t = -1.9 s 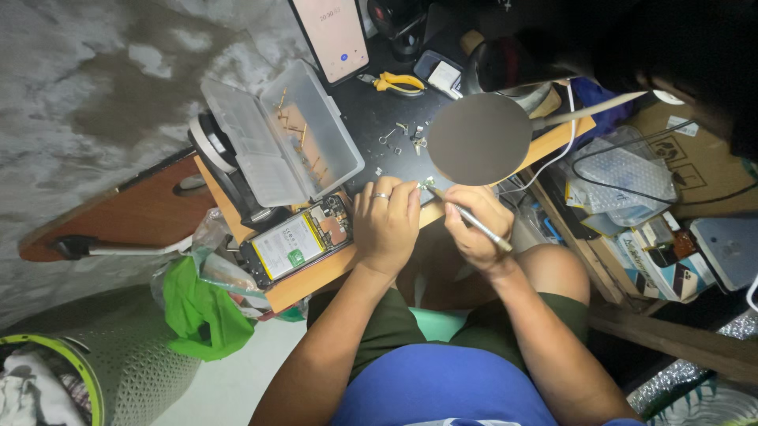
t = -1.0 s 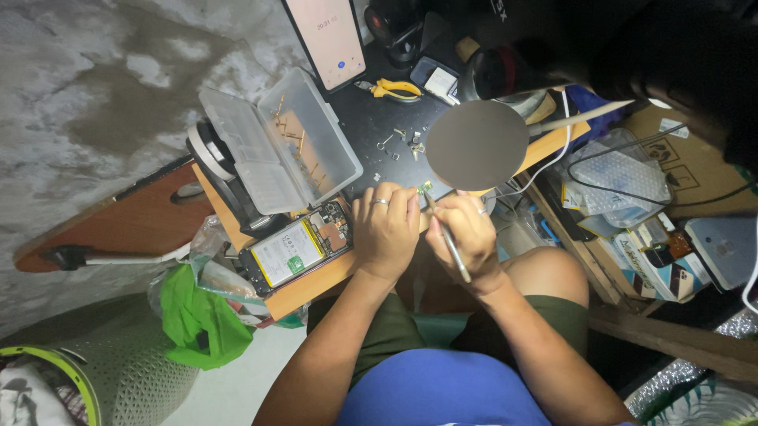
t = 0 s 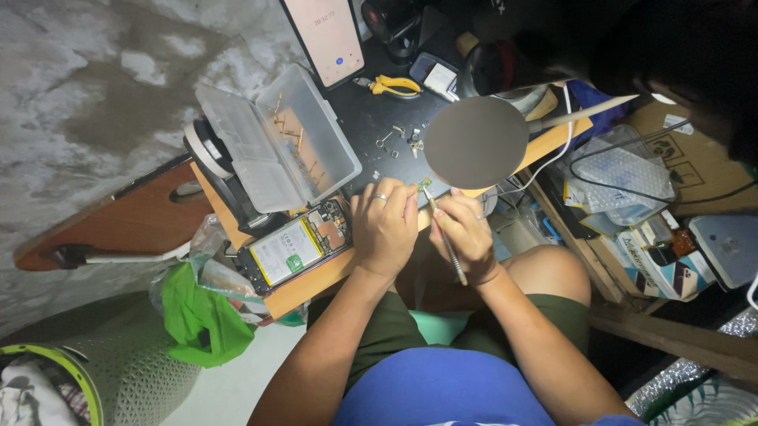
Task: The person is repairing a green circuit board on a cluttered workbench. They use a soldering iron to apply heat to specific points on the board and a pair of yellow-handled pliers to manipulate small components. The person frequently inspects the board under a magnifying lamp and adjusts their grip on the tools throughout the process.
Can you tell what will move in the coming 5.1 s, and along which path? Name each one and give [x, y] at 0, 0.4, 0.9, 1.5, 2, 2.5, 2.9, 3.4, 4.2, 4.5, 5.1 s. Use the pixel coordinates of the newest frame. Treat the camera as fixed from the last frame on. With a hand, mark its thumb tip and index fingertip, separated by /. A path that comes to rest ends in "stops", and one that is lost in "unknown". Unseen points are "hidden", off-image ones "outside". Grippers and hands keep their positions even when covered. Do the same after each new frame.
silver pen-shaped precision knife: [445, 239] [451, 237] [454, 232] [452, 235] [455, 235] [458, 228] [462, 226] [455, 237] [478, 230] [500, 211] [460, 232]
right hand: [432, 221]/[437, 211] [435, 219]/[442, 210] [437, 215]/[442, 209] [438, 217]/[441, 211] [441, 217]/[444, 209] [444, 212]/[449, 205] [447, 207]/[452, 197] [438, 219]/[444, 209] [460, 206]/[463, 198] [469, 200]/[470, 189] [434, 216]/[438, 205]

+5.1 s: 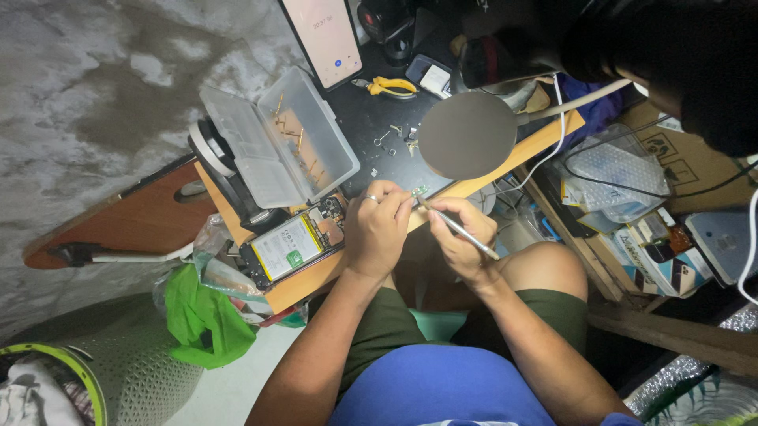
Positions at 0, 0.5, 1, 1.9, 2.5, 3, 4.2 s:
silver pen-shaped precision knife: [457, 228] [454, 230] [441, 242] stops
right hand: [432, 213]/[436, 203] [430, 215]/[433, 205] [425, 223]/[425, 211] [428, 228]/[425, 215] [429, 226]/[425, 215] [427, 223]/[424, 212] [431, 223]/[427, 209]

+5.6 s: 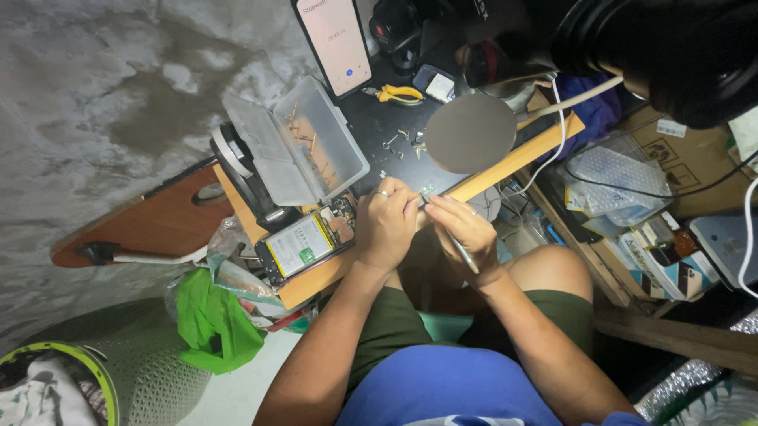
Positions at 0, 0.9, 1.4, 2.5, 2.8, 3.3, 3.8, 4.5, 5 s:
silver pen-shaped precision knife: [451, 235] [451, 235] [471, 215] [462, 226] [473, 215] stops
right hand: [434, 217]/[431, 205] [436, 216]/[433, 202] [446, 202]/[447, 189] [439, 206]/[442, 195] [445, 206]/[443, 194] [448, 205]/[446, 199] stops

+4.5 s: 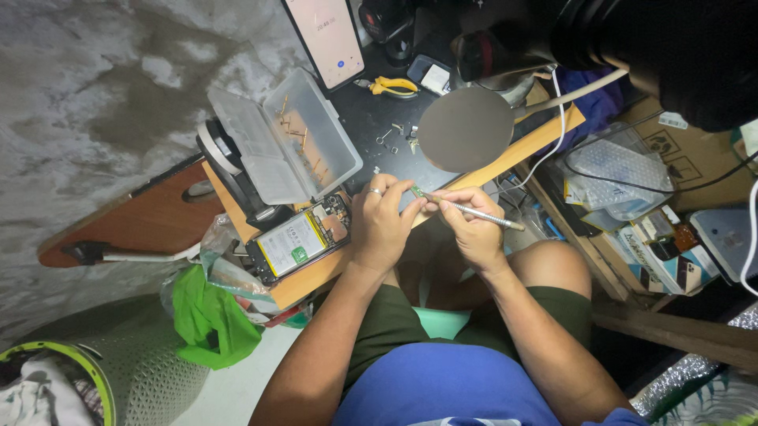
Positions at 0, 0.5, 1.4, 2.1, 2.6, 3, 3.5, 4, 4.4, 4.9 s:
silver pen-shaped precision knife: [474, 212] [472, 214] [469, 215] [470, 207] [460, 229] [470, 214] [471, 213] [468, 215] [469, 215] [460, 227]

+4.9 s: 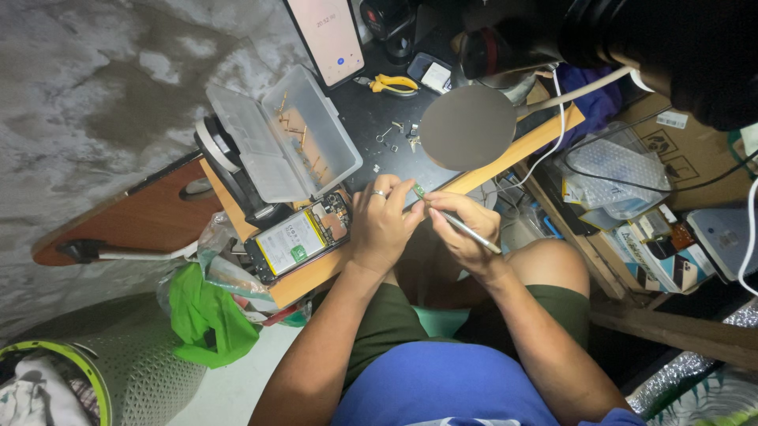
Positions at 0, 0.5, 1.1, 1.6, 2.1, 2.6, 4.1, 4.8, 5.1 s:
silver pen-shaped precision knife: [461, 226] [438, 243] [457, 231] [459, 228] [460, 225] [472, 210] [474, 196] stops
right hand: [433, 210]/[434, 199] [425, 218]/[425, 209] [436, 208]/[441, 199] [435, 205]/[440, 196] [433, 205]/[437, 198] [441, 201]/[439, 196] [442, 192]/[441, 192] stops

